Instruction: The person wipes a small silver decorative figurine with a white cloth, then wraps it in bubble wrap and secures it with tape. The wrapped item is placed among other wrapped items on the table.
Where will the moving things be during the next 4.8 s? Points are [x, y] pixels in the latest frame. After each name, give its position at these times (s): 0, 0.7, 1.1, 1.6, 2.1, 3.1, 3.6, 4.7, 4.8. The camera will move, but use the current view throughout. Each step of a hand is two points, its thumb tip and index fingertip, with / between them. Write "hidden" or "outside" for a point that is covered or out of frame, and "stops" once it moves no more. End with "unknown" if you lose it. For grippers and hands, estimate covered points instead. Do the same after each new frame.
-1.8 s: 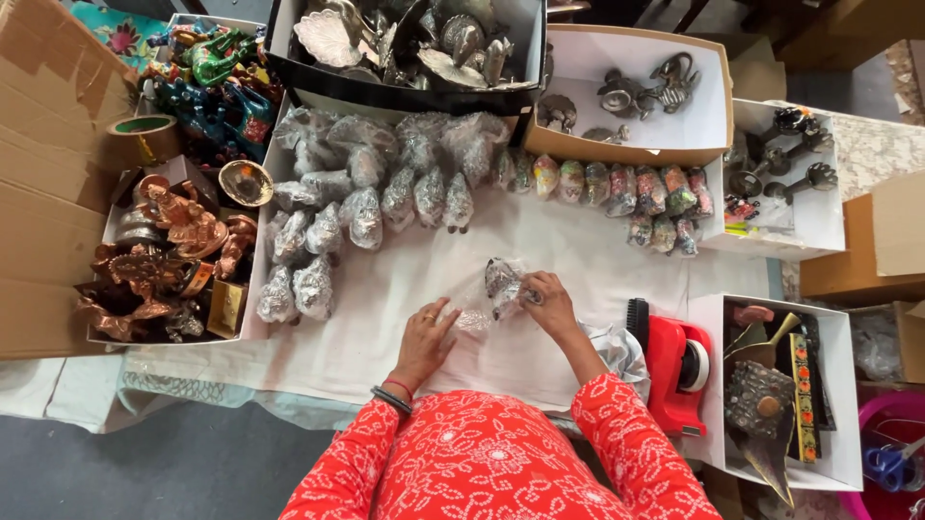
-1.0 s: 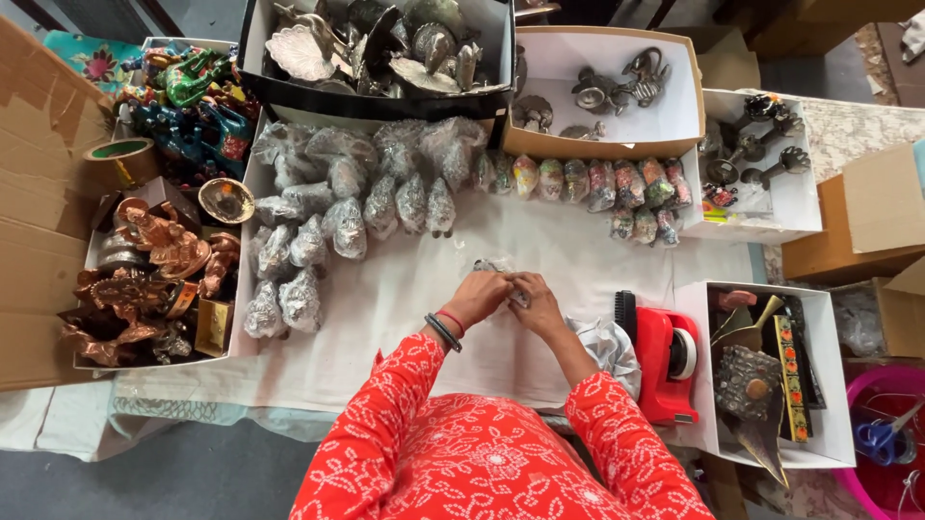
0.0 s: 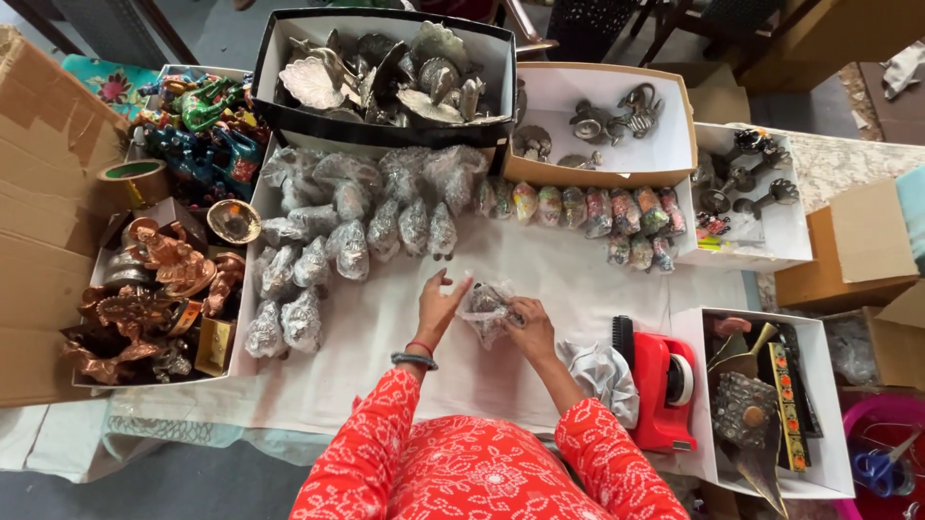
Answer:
left hand: [462, 279]/[445, 269] [482, 323]/[493, 314] [461, 309]/[472, 299] [490, 322]/[489, 321] [478, 306]/[480, 300] [495, 317]/[498, 315] stops
right hand: [497, 322]/[508, 314] [498, 319]/[505, 304] [503, 318]/[503, 311] [502, 319]/[502, 311] [503, 316]/[505, 309] [506, 309]/[504, 301] [508, 317]/[503, 302] [513, 308]/[512, 296] [510, 312]/[511, 297]

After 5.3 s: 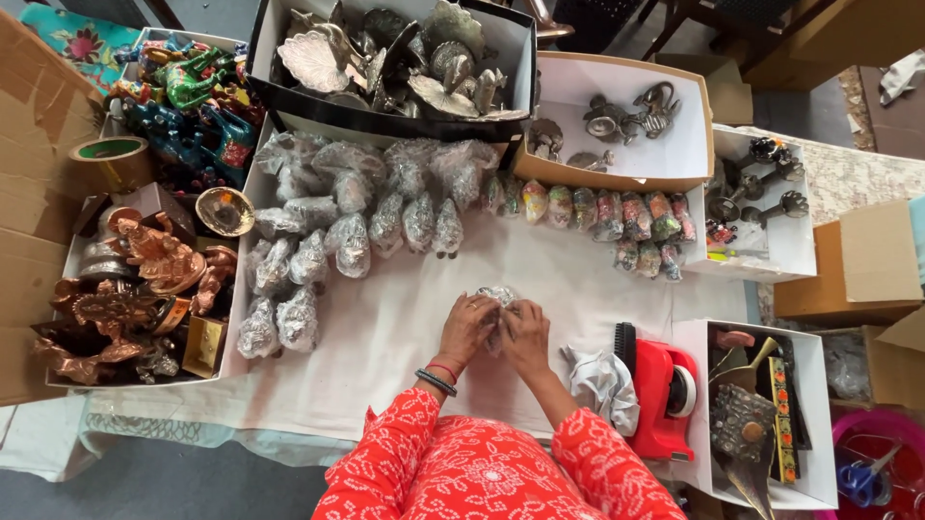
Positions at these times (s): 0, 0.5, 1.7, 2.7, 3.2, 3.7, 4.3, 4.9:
small silver figurine in bubble wrap: [494, 313] [503, 319] [508, 318] stops
strip of clear tape: hidden hidden hidden [693, 447] [671, 469] [638, 454] [527, 310] hidden
left hand: [490, 327]/[495, 297] [498, 327]/[498, 311] [500, 326]/[501, 312] [502, 328]/[504, 314] [505, 329]/[505, 314] stops
right hand: [502, 322]/[503, 312] [517, 346]/[520, 327] [718, 479]/[723, 471] [698, 473]/[694, 471] [679, 482]/[673, 487] [638, 452]/[639, 469] [527, 310]/[529, 320] [518, 298]/[523, 309]

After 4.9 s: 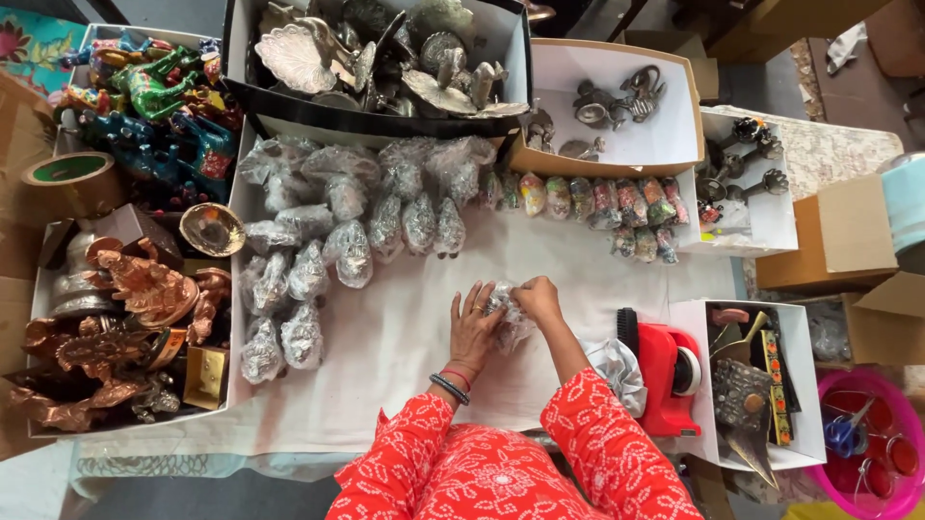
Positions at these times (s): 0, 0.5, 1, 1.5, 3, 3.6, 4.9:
left hand: [503, 322]/[505, 309] [502, 323]/[504, 313] [500, 321]/[504, 309] [501, 321]/[503, 306] [484, 333]/[492, 318] [497, 346]/[504, 320] [501, 345]/[507, 320]
right hand: [510, 289]/[516, 300] [510, 299]/[521, 308] [511, 303]/[516, 311] [513, 307]/[523, 312] [515, 351]/[502, 325] [521, 357]/[512, 337] [687, 421]/[685, 421]

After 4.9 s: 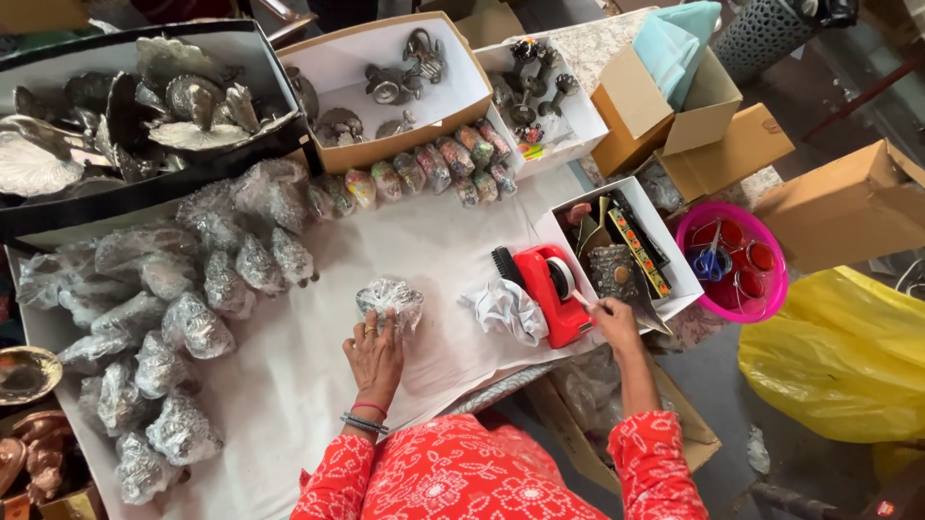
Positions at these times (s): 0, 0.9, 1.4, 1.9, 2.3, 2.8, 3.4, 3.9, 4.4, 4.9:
strip of clear tape: [580, 299] [597, 343] [397, 308] hidden hidden hidden hidden hidden hidden hidden
right hand: [589, 309]/[588, 309] [596, 340]/[604, 346] [401, 310]/[412, 313] [374, 304]/[385, 303] [380, 304]/[391, 298] [382, 302]/[393, 296] [390, 298]/[399, 291] [377, 304]/[386, 303] [384, 302]/[396, 291] [394, 295]/[407, 296]

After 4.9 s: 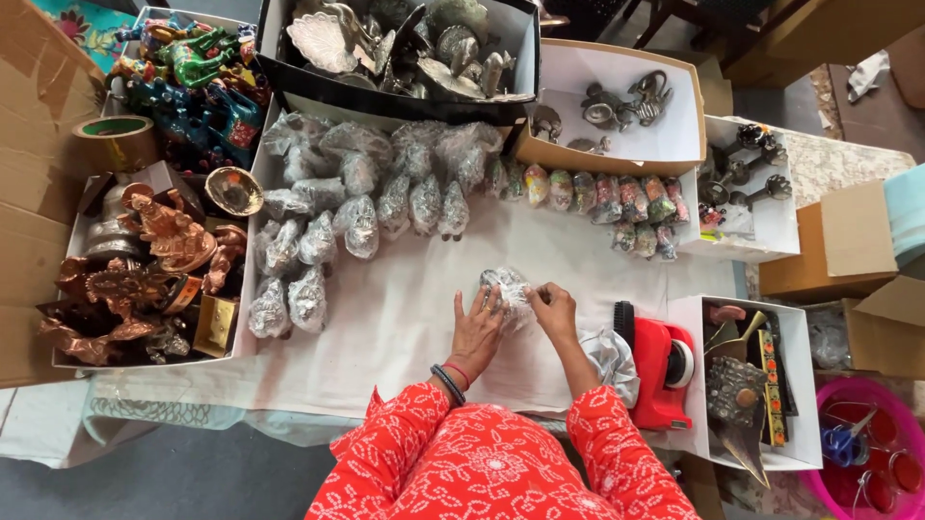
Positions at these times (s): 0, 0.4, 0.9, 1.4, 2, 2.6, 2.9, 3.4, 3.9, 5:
right hand: [523, 293]/[531, 300] [522, 318]/[546, 310] [536, 344]/[539, 339] [514, 323]/[512, 323] [524, 326]/[521, 315] [521, 315]/[526, 311] [502, 334]/[517, 305] [513, 324]/[521, 301] [514, 334]/[521, 307] [509, 329]/[514, 323]

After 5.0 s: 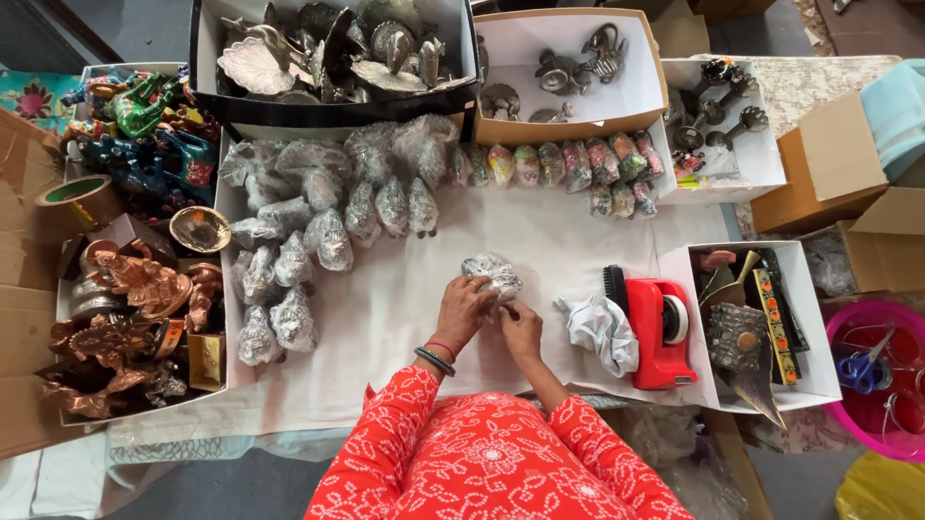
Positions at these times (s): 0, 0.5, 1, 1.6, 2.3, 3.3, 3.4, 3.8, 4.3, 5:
right hand: [497, 311]/[502, 303] [496, 316]/[496, 303] [504, 320]/[494, 303] [505, 292]/[507, 287] [508, 279]/[508, 276] [515, 320]/[509, 300] [507, 321]/[501, 296] [506, 320]/[504, 293] [714, 389]/[718, 381] [678, 371]/[683, 368]

